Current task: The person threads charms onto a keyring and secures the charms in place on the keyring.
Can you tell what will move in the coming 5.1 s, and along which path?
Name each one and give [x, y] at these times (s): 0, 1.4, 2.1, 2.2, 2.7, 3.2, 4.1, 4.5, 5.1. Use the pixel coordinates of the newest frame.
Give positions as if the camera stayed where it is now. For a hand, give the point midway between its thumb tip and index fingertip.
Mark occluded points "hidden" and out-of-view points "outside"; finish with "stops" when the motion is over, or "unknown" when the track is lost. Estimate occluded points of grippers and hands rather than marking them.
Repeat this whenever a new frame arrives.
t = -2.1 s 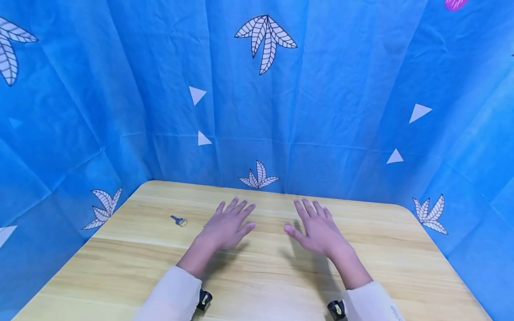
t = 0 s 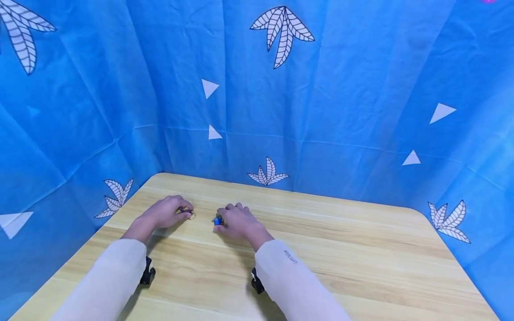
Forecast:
metal key on a keyring: [186, 211] [188, 215] [189, 213] [191, 212] [203, 212] [236, 208] [282, 209] [290, 208] [289, 206]
small blue charm with clasp: [218, 221] hidden hidden hidden [246, 212] [261, 210] [295, 213] [300, 213] [301, 214]
left hand: [188, 213] [186, 216] [187, 210] [189, 209] [203, 203] [234, 202] [278, 201] [286, 204] [287, 202]
right hand: [212, 222] [216, 223] [223, 211] [225, 210] [240, 205] [253, 203] [289, 206] [296, 207] [297, 208]

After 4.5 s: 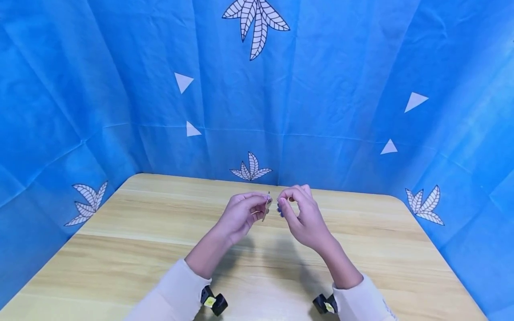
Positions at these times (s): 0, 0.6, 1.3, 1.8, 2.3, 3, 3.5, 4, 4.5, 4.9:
metal key on a keyring: [267, 205] [267, 203] [270, 202] [276, 196] [271, 196] [271, 196] [273, 202] [269, 207] [274, 206] [270, 203]

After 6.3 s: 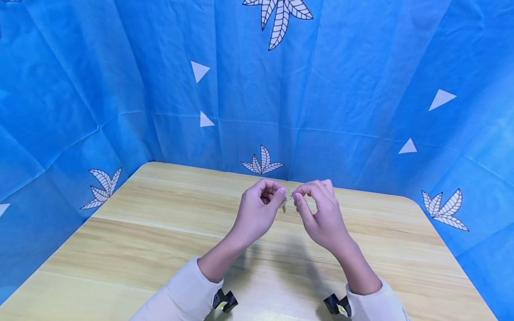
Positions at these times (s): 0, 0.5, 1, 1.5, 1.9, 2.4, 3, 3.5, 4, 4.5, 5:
left hand: [282, 192] [285, 194] [286, 197] [286, 199] [286, 196] [291, 195] [291, 197] [292, 197] [293, 201] [292, 198] [290, 197]

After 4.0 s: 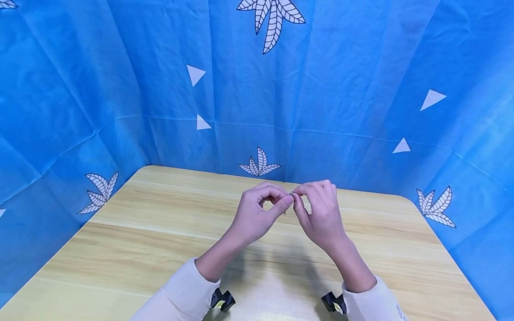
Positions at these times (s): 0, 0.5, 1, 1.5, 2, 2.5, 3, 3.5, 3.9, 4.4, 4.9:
metal key on a keyring: [286, 208] [284, 205] [286, 204] [285, 196] [282, 200] [281, 200] [279, 199] [278, 199] [279, 200] [277, 200] [275, 198]
left hand: [289, 202] [287, 199] [286, 198] [284, 193] [281, 191] [279, 191] [277, 190] stops
right hand: [292, 193] [293, 192] [294, 192] [294, 192] [289, 194] [287, 195] [286, 196] stops

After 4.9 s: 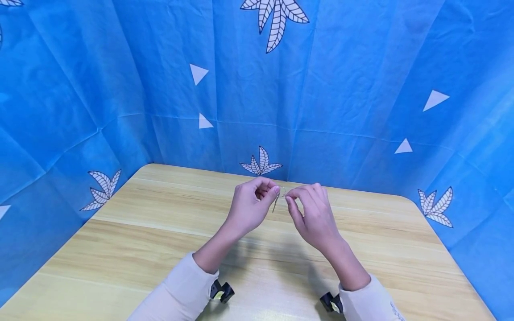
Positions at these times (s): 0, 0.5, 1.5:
metal key on a keyring: [277, 197] [274, 208] [273, 239]
small blue charm with clasp: hidden [293, 212] [290, 237]
left hand: [276, 190] [271, 200] [267, 233]
right hand: [285, 197] [283, 210] [284, 237]

